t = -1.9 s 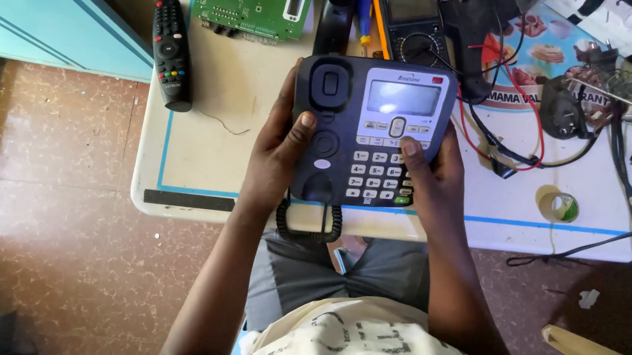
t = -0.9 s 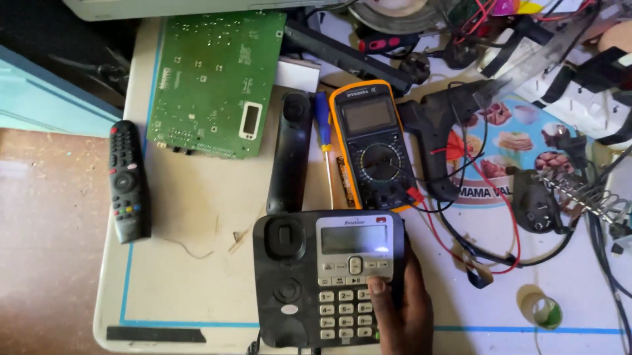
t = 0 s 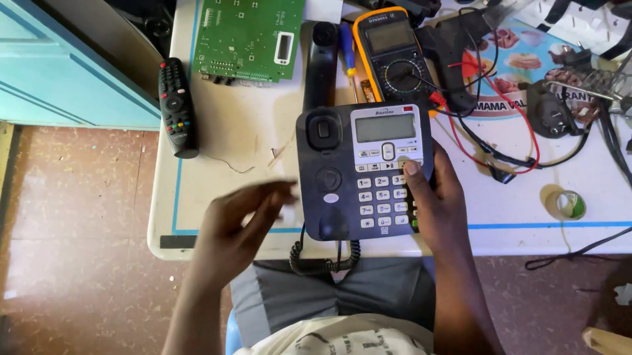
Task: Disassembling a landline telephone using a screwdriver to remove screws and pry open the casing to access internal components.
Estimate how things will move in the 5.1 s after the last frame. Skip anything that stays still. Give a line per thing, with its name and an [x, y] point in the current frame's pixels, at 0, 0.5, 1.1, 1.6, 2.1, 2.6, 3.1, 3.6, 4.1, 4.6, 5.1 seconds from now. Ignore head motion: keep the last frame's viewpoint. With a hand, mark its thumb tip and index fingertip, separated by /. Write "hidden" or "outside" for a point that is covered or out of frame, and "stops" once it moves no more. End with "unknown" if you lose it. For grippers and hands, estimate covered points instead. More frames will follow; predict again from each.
black landline telephone base: [363, 173] [347, 154] [346, 146] [342, 149] [351, 153] [348, 170] [272, 206] [295, 209] [322, 204] [336, 188] [334, 178]
blue and yellow screwdriver: [351, 67] [351, 67] [351, 67] [351, 67] [351, 67] [351, 67] [351, 67] [351, 74] [391, 110] [420, 163] [381, 167]
left hand: [282, 198]/[300, 191] [309, 161]/[290, 112] [302, 154]/[285, 100] [313, 165]/[282, 104] [314, 172]/[296, 112] [303, 169]/[292, 129] [247, 232]/[249, 219] [275, 230]/[239, 243] [288, 212]/[259, 221] [302, 239]/[291, 207] [320, 234]/[306, 199]
right hand: [407, 163]/[417, 131] [374, 167]/[411, 119] [375, 153]/[407, 111] [370, 166]/[402, 112] [379, 171]/[409, 120] [380, 192]/[415, 134] [275, 302]/[252, 262] [364, 135]/[362, 108] [399, 139]/[404, 138] [388, 209]/[380, 188] [311, 222]/[315, 212]

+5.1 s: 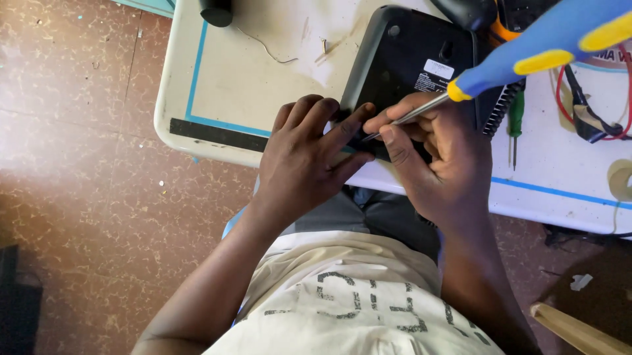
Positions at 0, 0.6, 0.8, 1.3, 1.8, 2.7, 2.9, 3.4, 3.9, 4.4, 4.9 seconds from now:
black landline telephone base: [415, 84] [429, 86] [426, 90] [428, 62] [436, 84] [461, 92] [457, 91] [450, 87] [435, 87] [438, 91] [455, 93]
blue and yellow screwdriver: [489, 77] [446, 66] [441, 84] [427, 111] [434, 114] [441, 134] [429, 106] [441, 122] [474, 104] [504, 81] [630, 101]
left hand: [374, 153]/[370, 105] [380, 142]/[369, 144] [382, 142]/[366, 147] [393, 160]/[401, 97] [410, 161]/[388, 104] [403, 158]/[395, 154] [395, 151]/[390, 156] [395, 148]/[385, 146] [364, 157]/[381, 112] [373, 157]/[384, 111] [321, 77]/[320, 83]
right hand: [387, 127]/[395, 115] [364, 132]/[374, 131] [385, 136]/[418, 137] [507, 151]/[461, 129] outside/[555, 100] [419, 162]/[437, 143] [410, 149]/[414, 133] [410, 156]/[389, 136] [395, 146]/[414, 127] [464, 125]/[438, 98] [607, 126]/[586, 106]

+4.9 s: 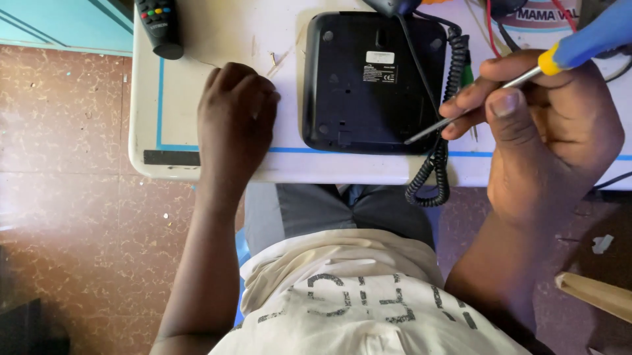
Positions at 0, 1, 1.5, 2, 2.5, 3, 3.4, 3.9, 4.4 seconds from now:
blue and yellow screwdriver: [553, 59] [508, 111] [500, 119] [505, 96] [508, 111] [518, 104] [547, 99] [537, 100] [594, 102]
left hand: [270, 91]/[270, 96] [416, 159]/[415, 133] [417, 151]/[401, 153] [413, 147]/[409, 144] [385, 152]/[393, 136] [390, 149]/[399, 130] [397, 148]/[395, 143] [388, 148]/[395, 142] [325, 114]/[336, 106]
right hand: [503, 88]/[493, 73] [422, 134]/[434, 123] [510, 136]/[579, 44] [433, 126]/[439, 70] [433, 139]/[422, 129] [425, 140]/[426, 126] [465, 132]/[453, 117] [465, 129]/[450, 115] [522, 129]/[512, 107]

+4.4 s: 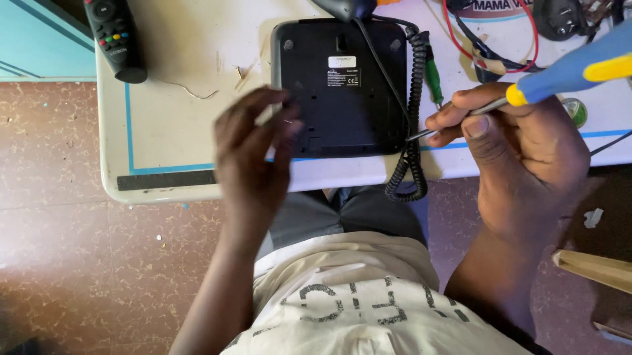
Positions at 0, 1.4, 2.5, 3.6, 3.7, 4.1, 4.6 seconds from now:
black landline telephone base: [342, 88] [340, 90] [337, 86] [335, 89] [335, 91] [332, 89] [348, 118]
blue and yellow screwdriver: [538, 87] [528, 133] [493, 82] [570, 75] [558, 57] [381, 64] [452, 35]
left hand: [291, 121]/[299, 112] [419, 152]/[420, 144] [376, 149]/[394, 129] [358, 144]/[362, 138] [282, 111]/[286, 108] [285, 73]/[271, 19] [322, 138]/[270, 79]
right hand: [475, 119]/[466, 98] [523, 166]/[516, 73] [434, 131]/[417, 116] [518, 102]/[504, 85] [522, 91]/[504, 77] [386, 99]/[372, 101] [416, 59]/[412, 50]

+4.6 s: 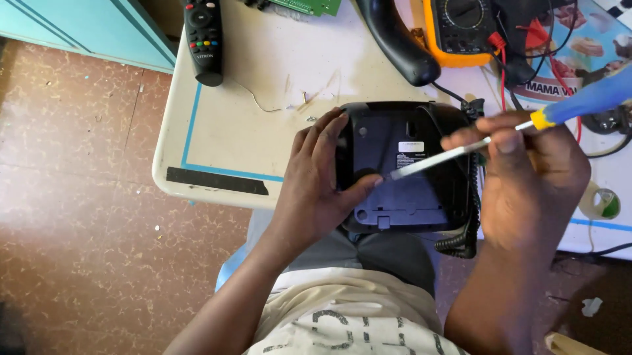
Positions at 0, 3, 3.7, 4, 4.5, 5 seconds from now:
black landline telephone base: [407, 166] [400, 166] [406, 175] [403, 164] [400, 148] [396, 140]
blue and yellow screwdriver: [538, 120] [399, 18] [382, 59] [374, 19] [376, 21] outside
left hand: [380, 178]/[343, 115] [379, 120]/[371, 85] [367, 95]/[358, 97] [385, 142]/[356, 90] [382, 121]/[356, 71] [352, 60]/[346, 69]
right hand: [501, 134]/[491, 123] outside [364, 65]/[377, 63] [360, 42]/[357, 35] [367, 21]/[360, 11] [379, 7]/[363, 0]

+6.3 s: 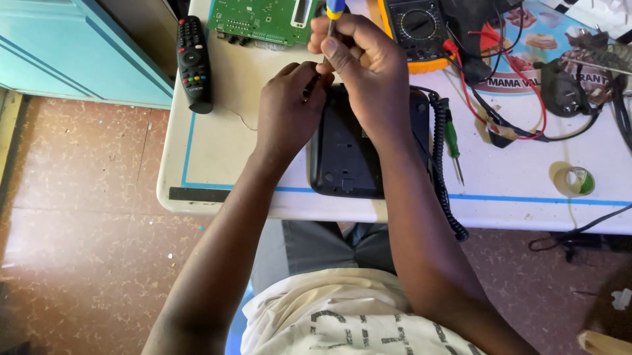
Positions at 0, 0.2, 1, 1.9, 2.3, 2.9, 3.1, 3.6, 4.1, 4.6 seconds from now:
black landline telephone base: [365, 143] [365, 144] [368, 142] [374, 141] [371, 170] [370, 175] [369, 177] stops
blue and yellow screwdriver: [334, 16] [334, 25] [365, 10] [551, 36] [550, 56] [520, 62] [517, 66] [508, 65] [494, 67] [485, 72]
left hand: [325, 77]/[315, 91] [325, 79]/[313, 94] [312, 90]/[325, 77] [305, 101]/[316, 83] [375, 157]/[369, 120] [369, 164]/[366, 125] [369, 165]/[365, 126] [428, 128]/[433, 116] [438, 126]/[430, 123] [389, 159]/[384, 122]
right hand: [325, 41]/[317, 30] [314, 47]/[323, 39] [353, 26]/[342, 15] [532, 44]/[524, 43] [524, 66]/[516, 61] [495, 75]/[485, 72] [491, 81]/[488, 79] [458, 92]/[468, 94] [453, 97]/[454, 89] [429, 99]/[451, 94]

